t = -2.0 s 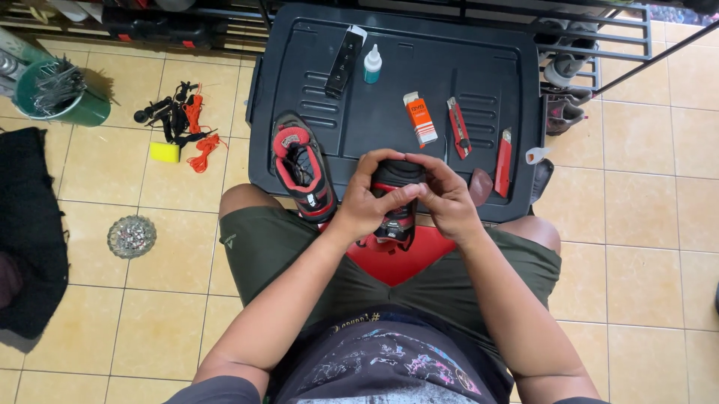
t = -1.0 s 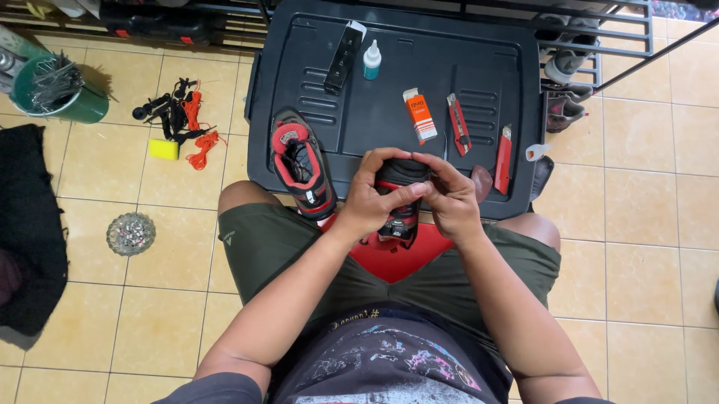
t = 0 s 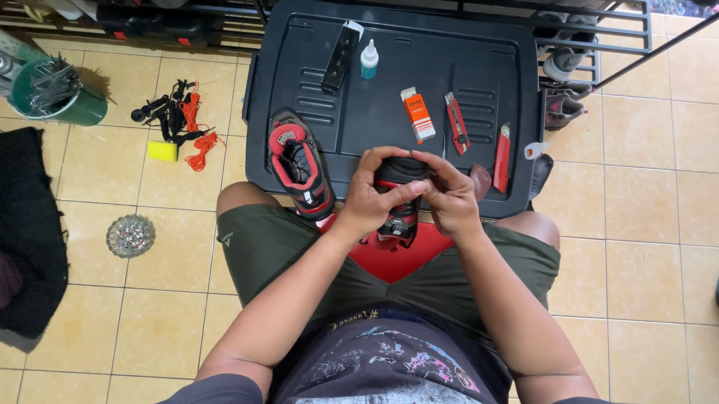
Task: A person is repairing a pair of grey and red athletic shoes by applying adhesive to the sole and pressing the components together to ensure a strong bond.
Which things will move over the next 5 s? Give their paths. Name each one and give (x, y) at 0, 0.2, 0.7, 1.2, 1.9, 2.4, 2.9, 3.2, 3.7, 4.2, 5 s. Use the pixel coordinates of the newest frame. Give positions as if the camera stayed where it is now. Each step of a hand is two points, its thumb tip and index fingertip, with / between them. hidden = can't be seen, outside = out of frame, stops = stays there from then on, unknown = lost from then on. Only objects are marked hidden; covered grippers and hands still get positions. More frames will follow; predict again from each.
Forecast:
grey and red athletic shoe: (399, 203) (398, 203) (400, 203) (400, 204) (402, 210) (500, 243) (506, 254) (507, 255) (506, 255) (506, 256) (455, 237)
left hand: (423, 189)/(405, 153) (423, 189)/(405, 153) (423, 189)/(406, 153) (423, 192)/(403, 154) (416, 190)/(376, 158) (435, 201)/(431, 196) (456, 233)/(435, 202) (454, 232)/(437, 203) (447, 224)/(435, 204) (451, 206)/(438, 206) (467, 212)/(445, 170)
right hand: (420, 183)/(420, 155) (420, 184)/(420, 154) (422, 183)/(421, 153) (420, 185)/(418, 155) (405, 262)/(428, 188) (482, 267)/(495, 236) (486, 277)/(495, 252) (488, 277)/(495, 251) (489, 275)/(499, 247) (488, 267)/(507, 228) (440, 309)/(491, 252)

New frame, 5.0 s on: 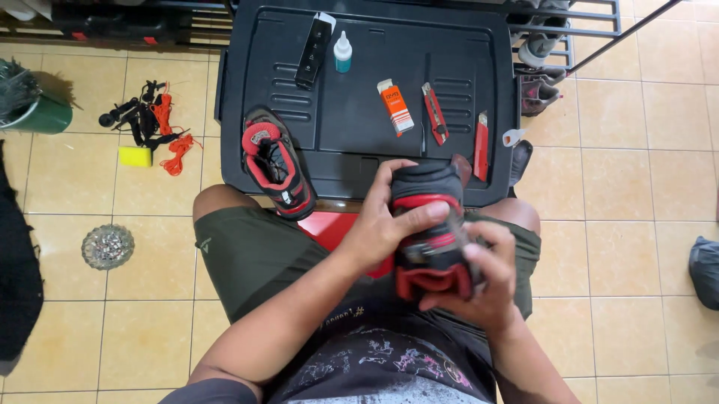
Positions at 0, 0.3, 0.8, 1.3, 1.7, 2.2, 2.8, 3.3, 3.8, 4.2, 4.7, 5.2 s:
grey and red athletic shoe: (431, 233) (424, 251) (431, 264) (429, 261) (427, 253) (418, 253) (415, 251) (427, 233) (466, 230) (487, 236) (464, 228) (438, 186)
left hand: (441, 208)/(419, 166) (431, 245)/(427, 180) (450, 267)/(445, 187) (440, 261)/(437, 188) (426, 249)/(414, 172) (434, 243)/(398, 147) (420, 252)/(400, 147) (420, 227)/(404, 147) (481, 232)/(469, 156) (501, 243)/(496, 162) (482, 227)/(475, 130) (392, 203)/(346, 179)
right hand: (422, 305)/(468, 246) (491, 239)/(484, 197) (455, 202)/(456, 210) (461, 196)/(451, 209) (466, 216)/(454, 198) (440, 211)/(432, 202) (436, 219)/(430, 207) (449, 218)/(438, 180) (507, 225)/(504, 186) (527, 240)/(526, 202) (511, 239)/(511, 170) (494, 211)/(492, 184)

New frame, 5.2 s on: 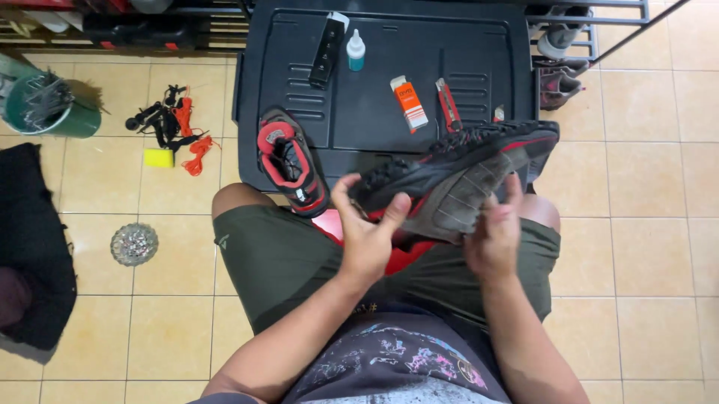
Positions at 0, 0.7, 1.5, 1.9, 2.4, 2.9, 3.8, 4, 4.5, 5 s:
grey and red athletic shoe: (452, 183) (484, 197) (499, 189) (511, 191) (505, 192) (432, 162) (496, 243) (485, 248) (462, 252) (366, 263)
small white glue bottle: (533, 132) (533, 132) (533, 132) (533, 132) (533, 132) (533, 132) (662, 180) (574, 235) (490, 230) (377, 251)
left hand: (405, 200)/(359, 176) (436, 217)/(425, 200) (443, 209)/(436, 191) (457, 205)/(448, 189) (453, 196)/(448, 187) (377, 172)/(382, 165) (471, 219)/(458, 223) (470, 219)/(463, 231) (439, 222)/(440, 217) (329, 235)/(333, 230)
right hand: (510, 207)/(508, 180) (496, 204)/(502, 161) (515, 202)/(520, 154) (533, 202)/(535, 158) (546, 188)/(534, 156) (532, 151)/(563, 139) (641, 184)/(663, 178) (564, 246)/(567, 221) (491, 239)/(491, 218) (379, 265)/(371, 248)

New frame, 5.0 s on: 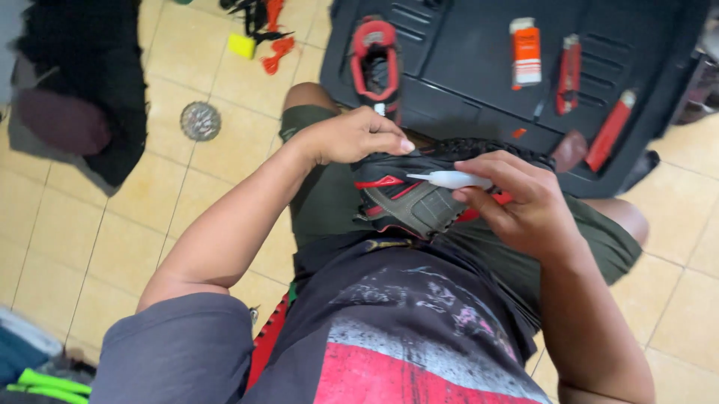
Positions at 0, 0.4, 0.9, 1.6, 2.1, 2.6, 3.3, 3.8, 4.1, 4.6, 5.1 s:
grey and red athletic shoe: (433, 191) (383, 197) (349, 184) (343, 187) (344, 190) (344, 190) (346, 190) (343, 192) (342, 192) (343, 191) (348, 191)
small white glue bottle: (454, 180) (387, 173) (335, 169) (328, 161) (319, 166) (321, 166) (323, 165) (306, 169) (307, 169) (319, 168) (365, 155)
left hand: (408, 147)/(411, 146) (360, 159)/(369, 161) (306, 149)/(319, 142) (313, 146)/(321, 152) (314, 151)/(322, 154) (312, 151)/(321, 154) (312, 151)/(320, 155) (313, 151)/(321, 157) (311, 152)/(320, 158) stops
right hand: (456, 190)/(455, 169) (398, 185)/(396, 159) (347, 178)/(346, 158) (339, 170)/(339, 153) (332, 175)/(335, 162) (336, 175)/(338, 165) (337, 175)/(337, 163) (321, 178)/(321, 166) (321, 178)/(325, 169) (334, 177)/(337, 167) (372, 166)/(374, 156)

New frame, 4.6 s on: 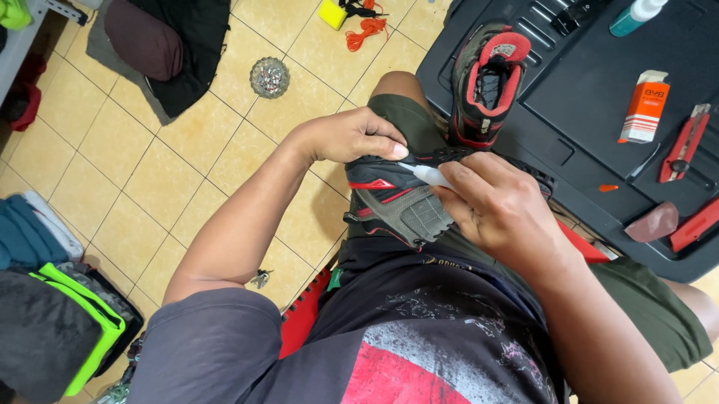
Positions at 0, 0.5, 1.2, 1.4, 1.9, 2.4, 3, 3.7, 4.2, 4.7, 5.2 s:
grey and red athletic shoe: (422, 199) (428, 199) (440, 205) (442, 208) (460, 220) (465, 221) (471, 227) (477, 237) (467, 238) (462, 236) (468, 231)
small white glue bottle: (430, 175) (482, 175) (506, 177) (510, 177) (561, 184) (594, 183) (694, 182) (556, 202) (672, 188) outside outside
left hand: (401, 151)/(407, 157) (400, 152)/(407, 155) (400, 167)/(411, 162) (406, 168)/(415, 165) (436, 179)/(433, 182) (439, 184)/(433, 181) (437, 199)/(439, 184) (432, 221)/(447, 190) (432, 223)/(449, 195) (438, 208)/(451, 193) (448, 201)/(458, 193)
right hand: (437, 187)/(443, 178) (479, 187)/(484, 177) (498, 186)/(503, 176) (503, 187)/(510, 175) (550, 195)/(555, 179) (583, 193)/(589, 178) (646, 194)/(669, 165) (540, 218)/(542, 192) (611, 203)/(635, 188) outside outside

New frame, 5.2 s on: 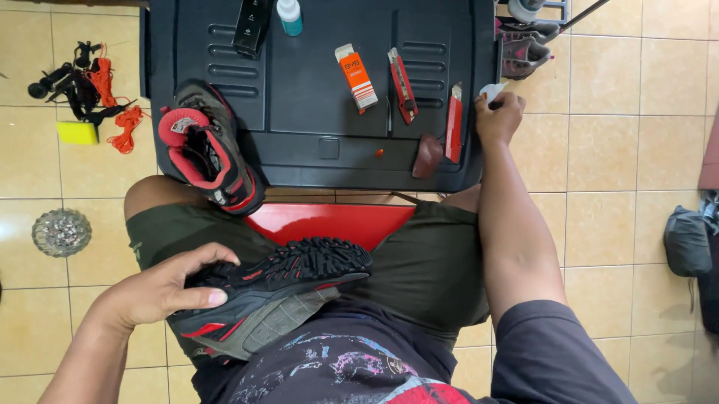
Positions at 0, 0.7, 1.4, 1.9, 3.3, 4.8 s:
grey and red athletic shoe: (270, 296) (249, 311) (240, 318) (249, 314) (238, 322) (244, 320)
small white glue bottle: (491, 93) (418, 155) stops
left hand: (223, 295)/(240, 269) (219, 288)/(230, 255) (147, 312)/(180, 297) (201, 314)/(190, 289) (188, 328)/(177, 298) (192, 323)/(188, 302)
right hand: (482, 96)/(493, 101) (227, 319)/(207, 269) (228, 308)/(226, 277) (236, 293)/(229, 267) (215, 307)/(208, 281) (220, 303)/(211, 277)

